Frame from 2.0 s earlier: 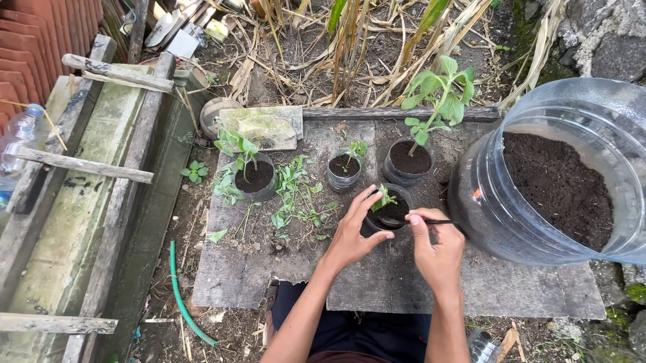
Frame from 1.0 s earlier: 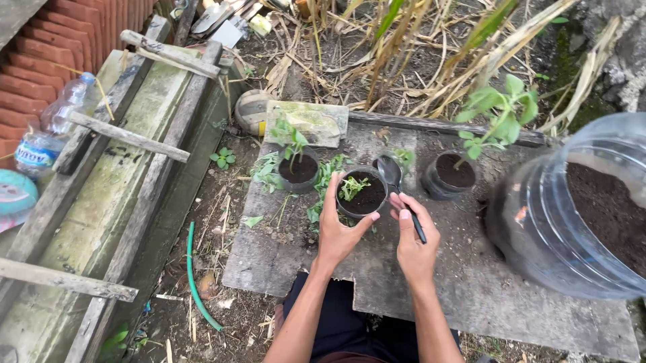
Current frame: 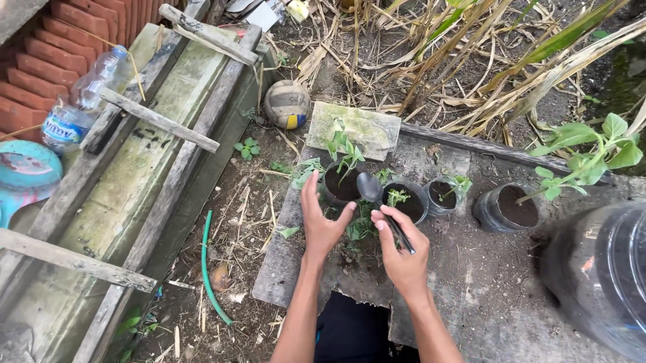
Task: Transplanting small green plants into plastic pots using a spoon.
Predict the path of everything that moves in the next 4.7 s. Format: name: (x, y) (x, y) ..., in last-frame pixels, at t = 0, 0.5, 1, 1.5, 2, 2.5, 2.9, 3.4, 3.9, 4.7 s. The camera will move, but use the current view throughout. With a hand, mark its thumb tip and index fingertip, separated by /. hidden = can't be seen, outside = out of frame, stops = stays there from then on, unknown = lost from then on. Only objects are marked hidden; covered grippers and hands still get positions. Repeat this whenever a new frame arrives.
black plastic spoon: (385, 211) (384, 217) (495, 261) (542, 281) (522, 271) (532, 270) (538, 272) (537, 272) (520, 261) (529, 267)
plastic pot with two tall leafy seedlings: (343, 185) (342, 195) (427, 232) (485, 250) stops
left hand: (353, 204)/(314, 171) (355, 206)/(320, 177) (440, 250)/(402, 196) (489, 271)/(468, 217) (484, 272)/(465, 217) (490, 274)/(470, 212) (477, 238)/(487, 232) (478, 236)/(483, 228) (465, 230)/(461, 223) (462, 231)/(462, 222)
right hand: (381, 223)/(383, 207) (383, 228)/(380, 214) (500, 276)/(492, 260) (542, 289)/(542, 276) (519, 275)/(521, 268) (533, 276)/(533, 270) (537, 277)/(537, 267) (537, 275)/(535, 266) (523, 261)/(516, 255) (532, 268)/(528, 261)

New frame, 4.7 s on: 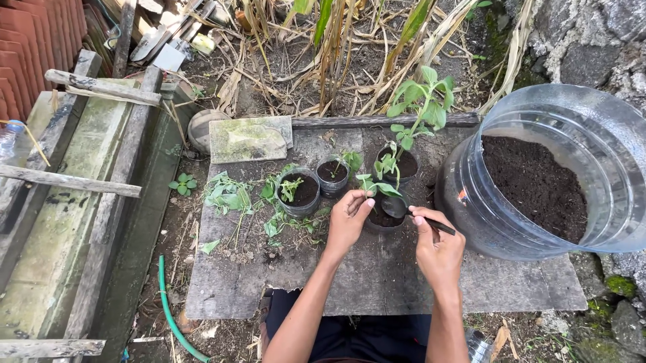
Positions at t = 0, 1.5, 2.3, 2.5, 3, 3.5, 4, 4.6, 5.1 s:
left hand: (371, 202)/(371, 194) (370, 204)/(370, 198) (372, 204)/(371, 198) (370, 206)/(369, 200) (374, 205)/(373, 201) (369, 204)/(372, 198) (395, 234)/(368, 191) stops

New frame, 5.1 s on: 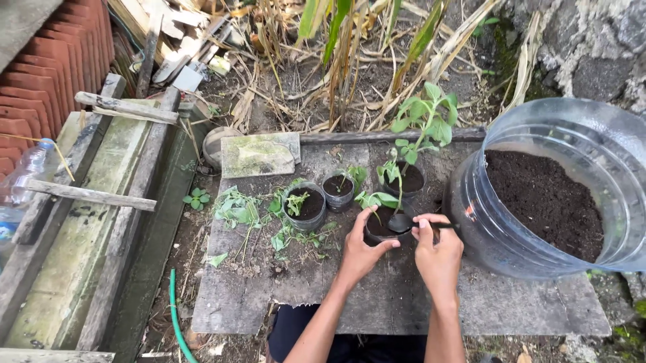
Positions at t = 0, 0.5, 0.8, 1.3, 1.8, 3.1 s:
black plastic spoon: (419, 224) (398, 215) (339, 216) (297, 235) (274, 221) (341, 216)
plastic pot with two tall leafy seedlings: (386, 225) (348, 212) (289, 213) (246, 224) (254, 226) (249, 222)
left hand: (399, 244)/(374, 206) (367, 233)/(330, 195) (310, 230)/(268, 199) (264, 234)/(228, 211) (271, 236)/(244, 213) (314, 231)/(280, 205)
right hand: (425, 221)/(419, 219) (407, 221)/(404, 211) (348, 224)/(345, 212) (284, 229)/(276, 225) (274, 221)/(269, 217) (340, 223)/(341, 215)

